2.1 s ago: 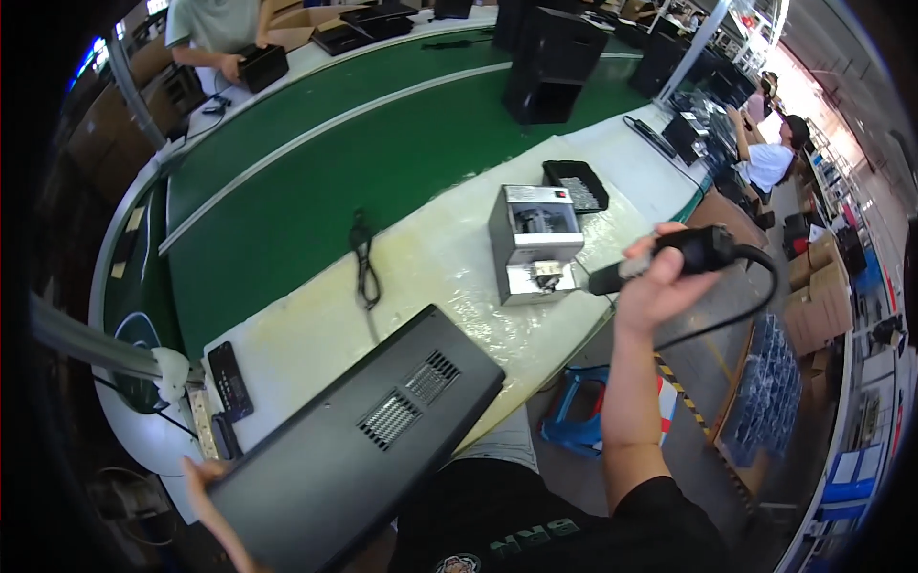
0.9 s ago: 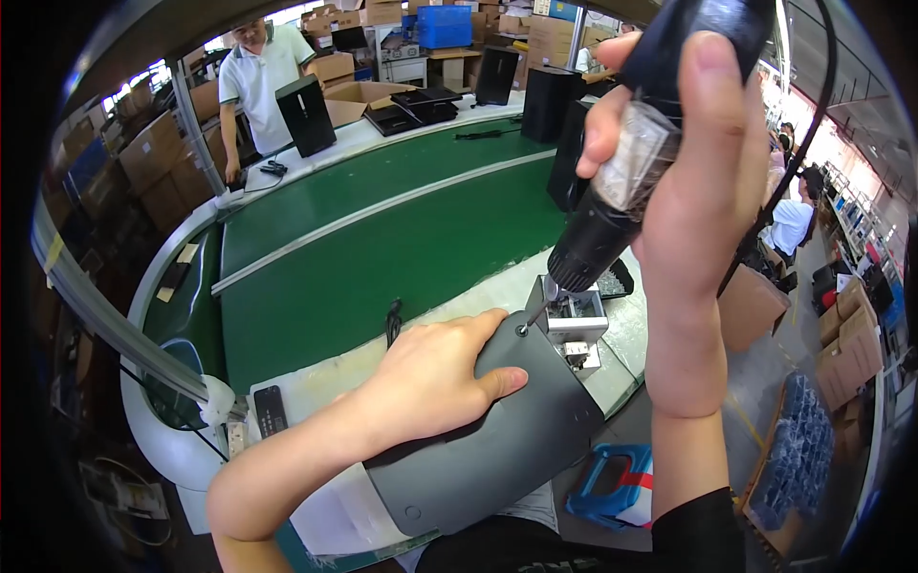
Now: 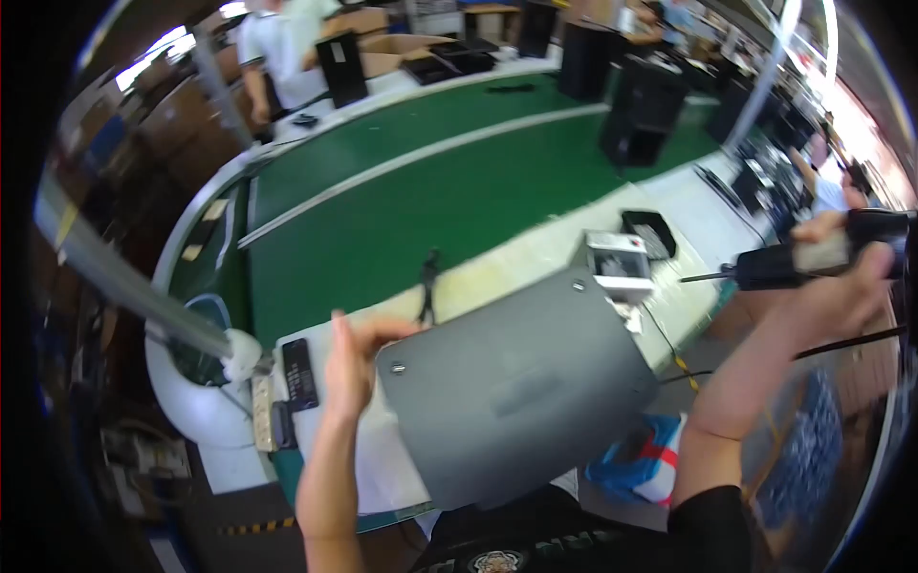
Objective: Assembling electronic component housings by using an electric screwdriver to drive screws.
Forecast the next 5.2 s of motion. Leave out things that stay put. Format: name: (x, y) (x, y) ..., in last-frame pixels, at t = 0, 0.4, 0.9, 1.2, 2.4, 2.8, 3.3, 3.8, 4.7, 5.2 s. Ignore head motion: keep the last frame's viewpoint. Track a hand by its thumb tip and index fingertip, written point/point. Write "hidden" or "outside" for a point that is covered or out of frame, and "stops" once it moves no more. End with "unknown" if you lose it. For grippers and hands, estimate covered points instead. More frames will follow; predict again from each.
black electric screwdriver: (810, 258) (686, 285) (691, 301) (606, 289) (372, 260) (680, 274) (663, 290) (422, 397) (295, 397) (688, 287)
black speaker housing with cord: (509, 390) (410, 374) (451, 376) (448, 375) (440, 403) (437, 377) (447, 370) (441, 381) (430, 394) (439, 372)
left hand: (338, 316)/(409, 330) (297, 394)/(289, 371) (430, 301)/(428, 307) (432, 371)/(403, 353) (439, 389)/(401, 357) (351, 470)/(325, 457) (375, 446)/(351, 422) (395, 437)/(372, 417) (405, 434)/(378, 416) (375, 442)/(355, 417)
right hand: (881, 241)/(844, 189) (683, 280)/(710, 264) (717, 287)/(729, 249) (682, 279)/(677, 183) (350, 288)/(395, 184) (709, 264)/(716, 213) (672, 282)/(686, 266) (427, 476)/(438, 261) (245, 456)/(257, 272) (718, 274)/(720, 242)

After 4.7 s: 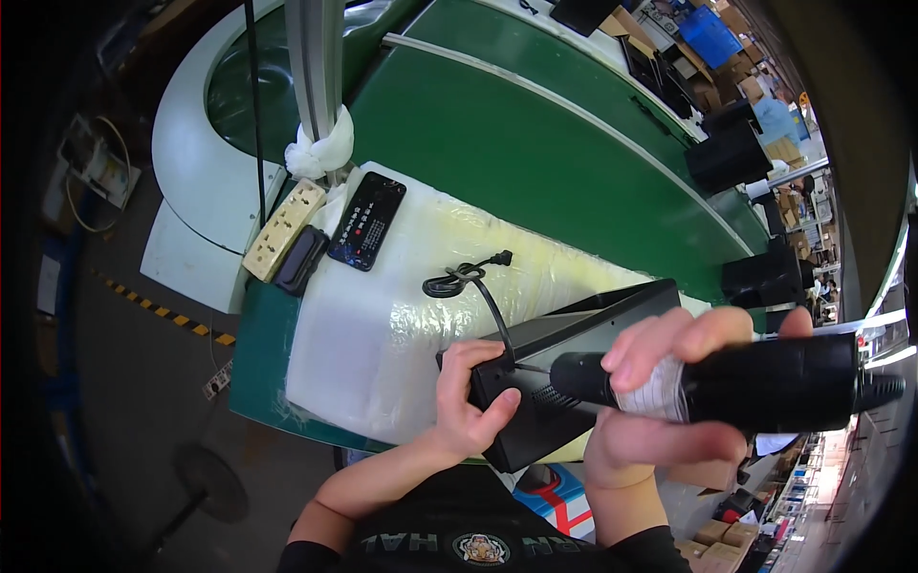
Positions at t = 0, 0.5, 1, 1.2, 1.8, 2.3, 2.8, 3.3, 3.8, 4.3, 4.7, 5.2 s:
black electric screwdriver: (703, 384) (766, 439) (720, 424) (757, 450) (714, 397) (716, 364) (750, 465) (725, 425) (721, 398) (720, 388) (722, 397) (738, 455)
black speaker housing with cord: (567, 372) (592, 362) (593, 360) (589, 371) (564, 375) (518, 404) (623, 292) (725, 217) (737, 221) stops
black speaker housing with cord: (625, 96) (625, 96) (625, 96) (625, 96) (625, 96) (625, 96) (625, 96) (625, 96) (625, 96) (577, 80) (503, 140) (393, 368)
left hand: (513, 391)/(496, 353) (481, 382)/(461, 333) (479, 383)/(460, 333) (501, 385)/(485, 339) (513, 386)/(496, 343) (478, 399)/(468, 337) (536, 346)/(532, 323) (712, 209)/(684, 232) (735, 153)/(710, 177) (618, 7)/(588, 8) (526, 39)/(503, 62) (355, 285)/(389, 300)
right hand: (796, 478)/(831, 301) (788, 447)/(792, 430) (741, 426)/(749, 417) (807, 488)/(823, 423) (770, 477)/(800, 293) (662, 453)/(723, 254) (783, 487)/(799, 439) (742, 447)/(755, 413) (740, 416)/(746, 389) (741, 406)/(746, 381) (743, 414)/(747, 389) (752, 462)/(760, 459)

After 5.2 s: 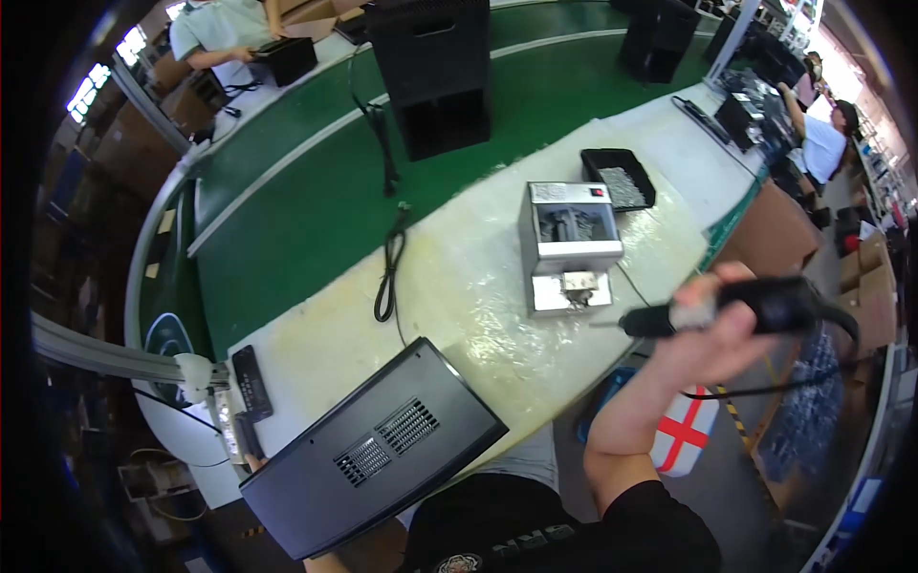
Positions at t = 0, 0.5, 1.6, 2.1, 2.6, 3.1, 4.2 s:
black electric screwdriver: (717, 311) (640, 309) (451, 369) (398, 341) (665, 277) (628, 444) (193, 478)
black speaker housing with cord: (373, 451) (398, 441) (422, 450) (412, 448) (415, 439) (413, 442) (408, 450)
left hand: (251, 444)/(279, 434) (244, 411)/(269, 418) (443, 416)/(415, 370) (440, 417)/(420, 362) (339, 465)/(316, 420) (354, 459)/(328, 425) (359, 458)/(326, 435)
right hand: (746, 310)/(775, 275) (649, 305)/(689, 258) (381, 508)/(597, 167) (354, 443)/(460, 180) (668, 273)/(706, 241) (701, 564)/(721, 315) (197, 536)/(157, 392)

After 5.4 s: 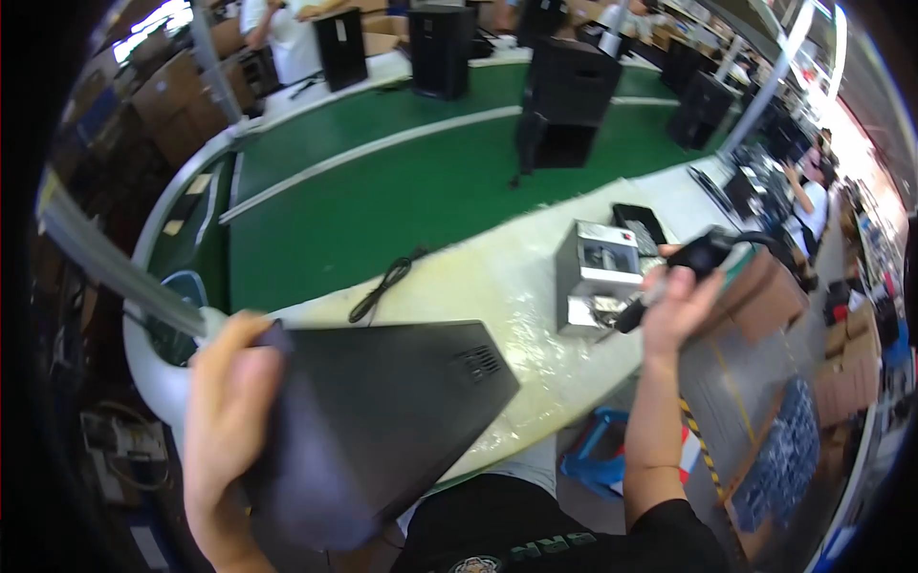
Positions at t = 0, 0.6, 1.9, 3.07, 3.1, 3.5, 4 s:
black electric screwdriver: (671, 279) (653, 0) (766, 259) (663, 242) (642, 235) (420, 174) (380, 169)
black speaker housing with cord: (373, 423) (467, 354) (426, 340) (427, 325) (425, 325) (425, 345) (428, 351)
left hand: (257, 346)/(268, 330) (514, 293)/(475, 235) (286, 306)/(327, 314) (395, 345)/(375, 300) (399, 344)/(377, 300) (411, 347)/(387, 312) (414, 350)/(383, 313)

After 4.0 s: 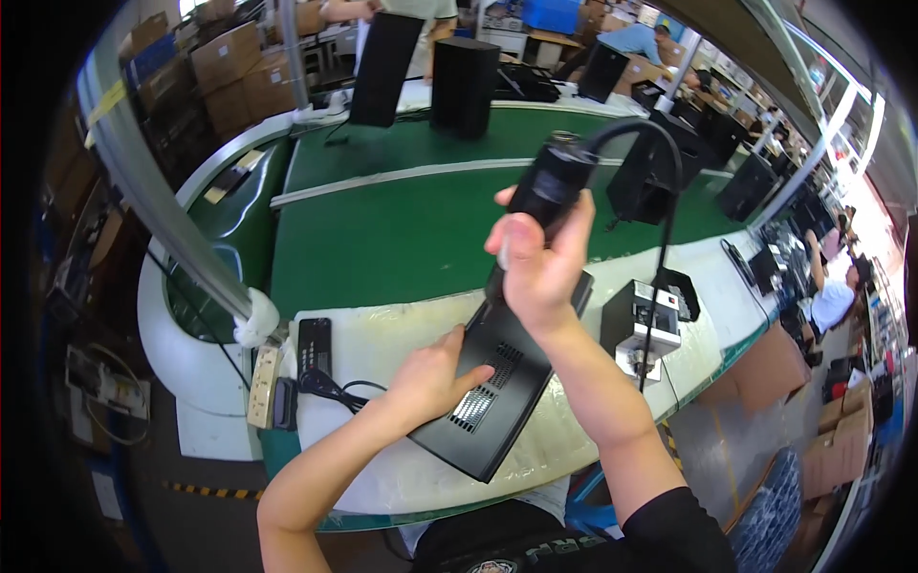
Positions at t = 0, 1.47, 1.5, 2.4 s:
black electric screwdriver: (538, 208) (650, 338) (630, 338) (480, 324)
black speaker housing with cord: (499, 375) (512, 352) (512, 353) (495, 386)
left hand: (489, 373)/(459, 333) (466, 422)/(427, 393) (466, 423)/(428, 394) (472, 422)/(437, 394)
right hand: (515, 219)/(546, 176) (728, 360)/(714, 254) (708, 370)/(702, 249) (452, 391)/(467, 273)

